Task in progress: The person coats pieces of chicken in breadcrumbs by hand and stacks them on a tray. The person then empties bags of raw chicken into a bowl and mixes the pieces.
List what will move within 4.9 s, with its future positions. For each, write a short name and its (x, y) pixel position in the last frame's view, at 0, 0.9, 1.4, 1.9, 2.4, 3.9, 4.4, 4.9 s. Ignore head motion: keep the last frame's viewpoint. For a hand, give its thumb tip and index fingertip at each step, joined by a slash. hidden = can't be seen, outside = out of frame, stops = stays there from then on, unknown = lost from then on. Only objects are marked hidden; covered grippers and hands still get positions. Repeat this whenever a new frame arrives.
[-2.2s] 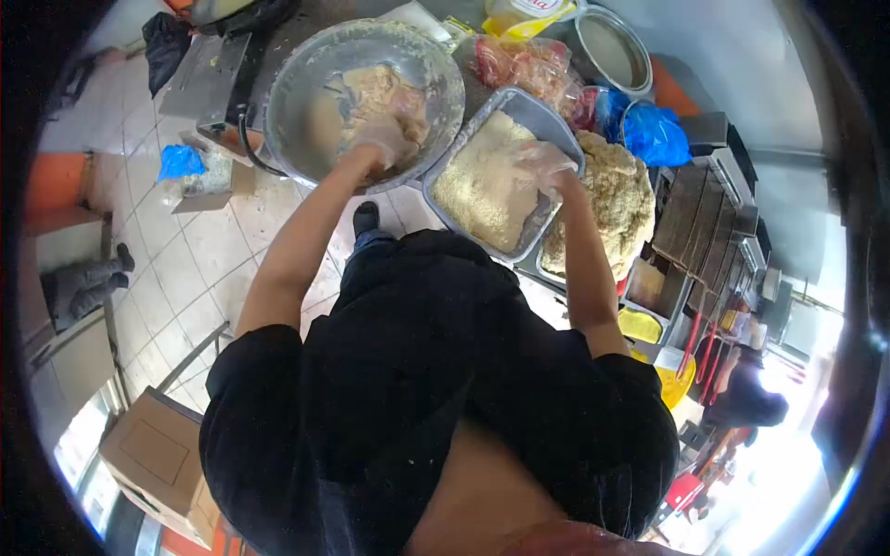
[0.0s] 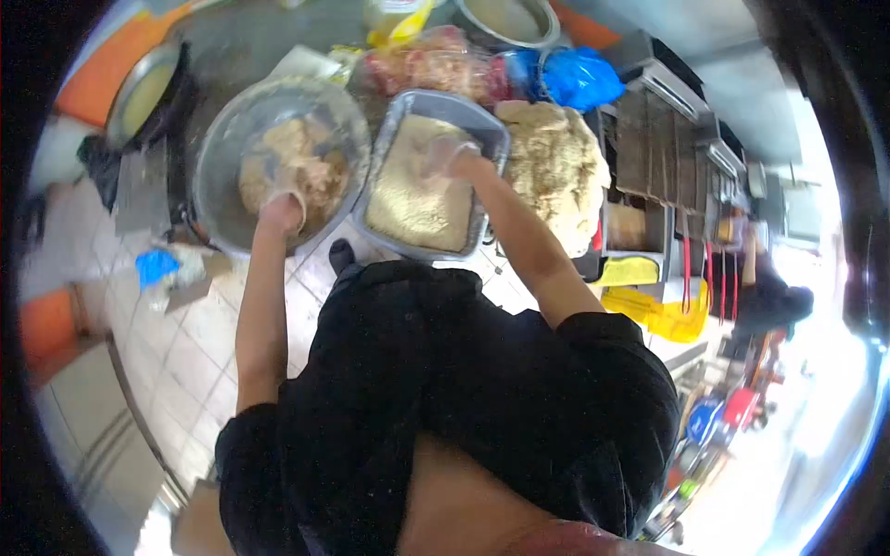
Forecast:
chicken piece: (434, 161) (581, 106) hidden hidden hidden hidden hidden hidden
chicken piece: hidden hidden hidden (416, 180) (419, 166) (442, 168) hidden hidden
left hand: (298, 191)/(304, 188) (295, 173)/(302, 167) (279, 164)/(289, 152) (261, 157)/(258, 152) (301, 170)/(289, 170) (304, 200)/(292, 209) (311, 207)/(302, 201) (313, 212)/(309, 203)
right hand: (424, 179)/(428, 165) (587, 95)/(588, 98) (508, 147)/(499, 133) (413, 216)/(412, 174) (406, 200)/(414, 167) (440, 171)/(441, 145) (453, 181)/(448, 163) (399, 143)/(407, 127)

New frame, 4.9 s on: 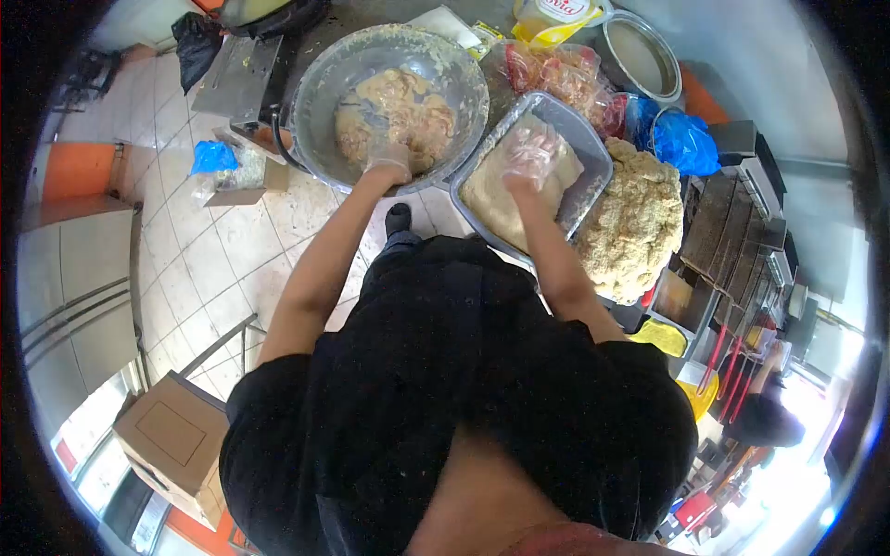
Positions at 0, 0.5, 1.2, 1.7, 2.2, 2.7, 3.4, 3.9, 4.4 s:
left hand: (405, 165)/(403, 155) (406, 173)/(406, 169) (445, 120)/(438, 119) (417, 136)/(415, 137) (407, 131)/(414, 128) (381, 114)/(389, 106) (419, 138)/(417, 133) (423, 139)/(420, 136) (417, 130)/(419, 126)
right hand: (515, 136)/(526, 125) (511, 151)/(520, 136) (532, 190)/(531, 163) (513, 163)/(523, 140) (524, 145)/(540, 121) (513, 163)/(524, 138) (528, 181)/(535, 165) (514, 162)/(538, 137) (515, 157)/(536, 133)

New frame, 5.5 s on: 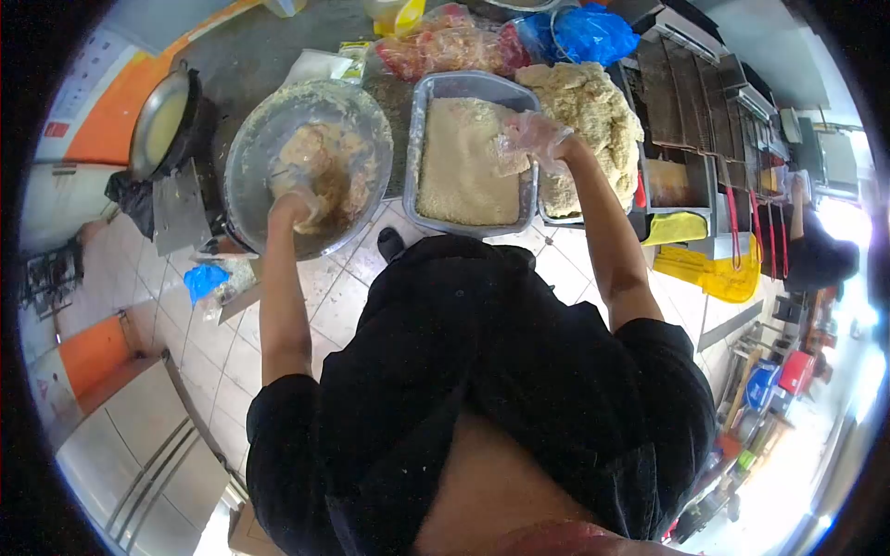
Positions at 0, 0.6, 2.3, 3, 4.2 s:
chicken piece: (509, 150) (617, 106) hidden hidden hidden
chicken piece: hidden (313, 138) (462, 156) (462, 156) hidden
left hand: (302, 207)/(301, 206) (331, 134)/(324, 117) (319, 150)/(302, 131) (334, 150)/(327, 136) (339, 197)/(331, 185)
right hand: (506, 147)/(507, 129) (637, 92)/(635, 81) (318, 221)/(328, 218) (497, 138)/(482, 118) (461, 121)/(475, 105)

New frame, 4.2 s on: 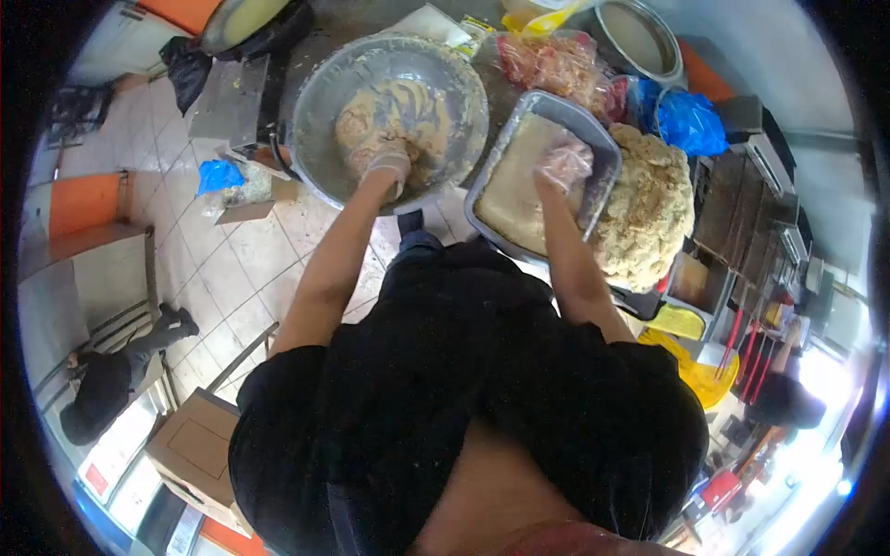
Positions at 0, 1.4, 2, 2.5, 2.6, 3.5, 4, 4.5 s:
left hand: (403, 161)/(399, 145) (400, 160)/(401, 144) (400, 159)/(398, 145) (402, 165)/(400, 151) (403, 171)/(402, 155) (399, 166)/(404, 151) (411, 145)/(407, 139) (387, 130)/(397, 123)
right hand: (548, 146)/(567, 137) (555, 175)/(558, 154) (526, 166)/(530, 138) (529, 143)/(540, 130) (529, 145)/(538, 134) (539, 175)/(541, 163) (528, 179)/(543, 154) (539, 144)/(559, 120)

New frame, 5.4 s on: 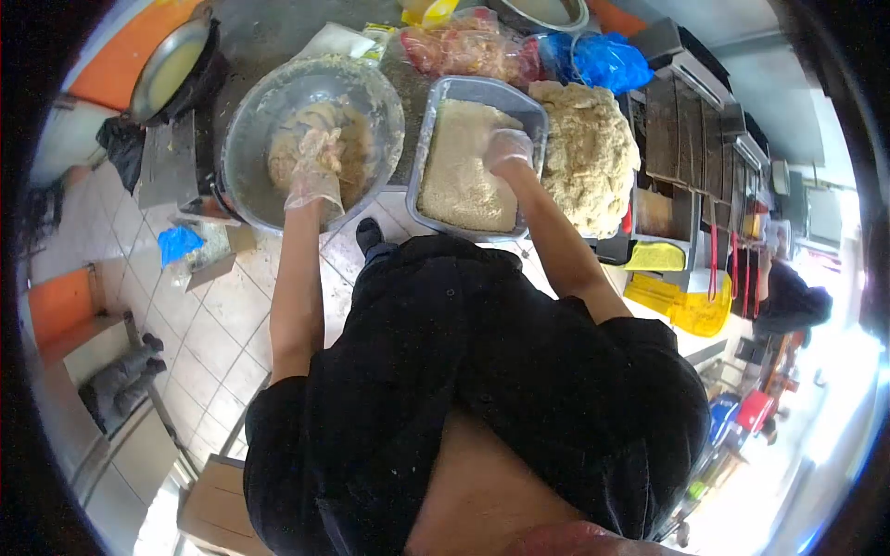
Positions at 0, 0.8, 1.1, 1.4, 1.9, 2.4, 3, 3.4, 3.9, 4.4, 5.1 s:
chicken piece: hidden (498, 140) (532, 127) (619, 151) (658, 124) hidden hidden hidden hidden hidden hidden
chicken piece: (320, 145) (322, 139) (336, 146) (341, 126) (486, 100) (492, 152) (469, 154) (465, 152) hidden hidden (468, 161)
left hand: (315, 150)/(322, 135) (304, 144)/(317, 125) (330, 146)/(332, 136) (345, 118)/(348, 109) (487, 108)/(485, 95) (462, 157)/(470, 143) (347, 185)/(311, 161) (336, 165)/(333, 157) (320, 160)/(312, 150) (339, 160)/(336, 147) (342, 159)/(341, 148)
right hand: (488, 148)/(495, 145) (498, 165)/(487, 153) (521, 141)/(526, 126) (621, 151)/(629, 133) (667, 128)/(669, 122) (619, 133)/(629, 115) (500, 174)/(487, 146) (470, 184)/(482, 169) (496, 172)/(495, 164) (469, 143)/(471, 135) (468, 174)/(471, 154)

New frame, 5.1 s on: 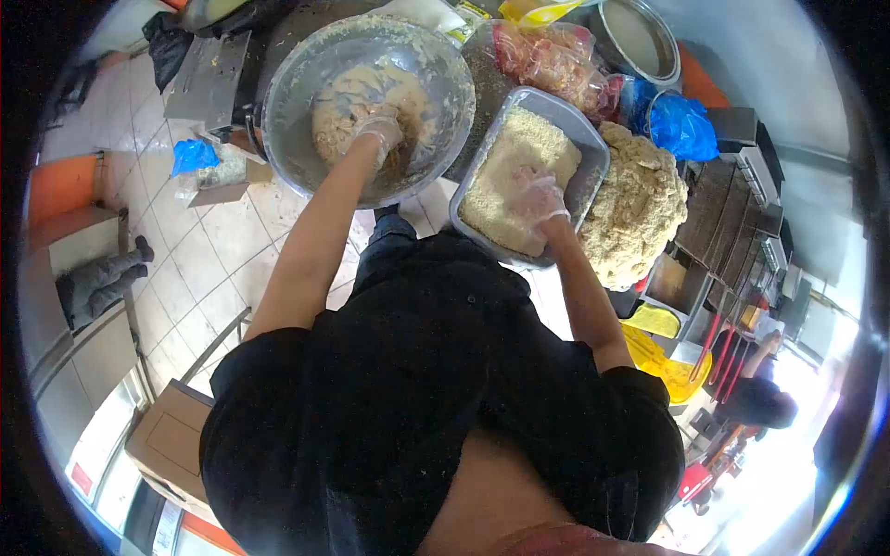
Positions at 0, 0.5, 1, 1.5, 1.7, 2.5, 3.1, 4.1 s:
left hand: (393, 131)/(394, 118) (392, 130)/(391, 116) (393, 129)/(395, 119) (393, 132)/(390, 119) (398, 136)/(391, 114) (358, 114)/(366, 103) (387, 119)/(389, 116) (421, 28)/(427, 31)
right hand: (515, 191)/(525, 172) (524, 184)/(528, 154) (499, 181)/(514, 175) (510, 155)/(523, 131) (506, 153)/(528, 127) (505, 182)/(505, 154) (519, 193)/(516, 171) (705, 314)/(713, 310)

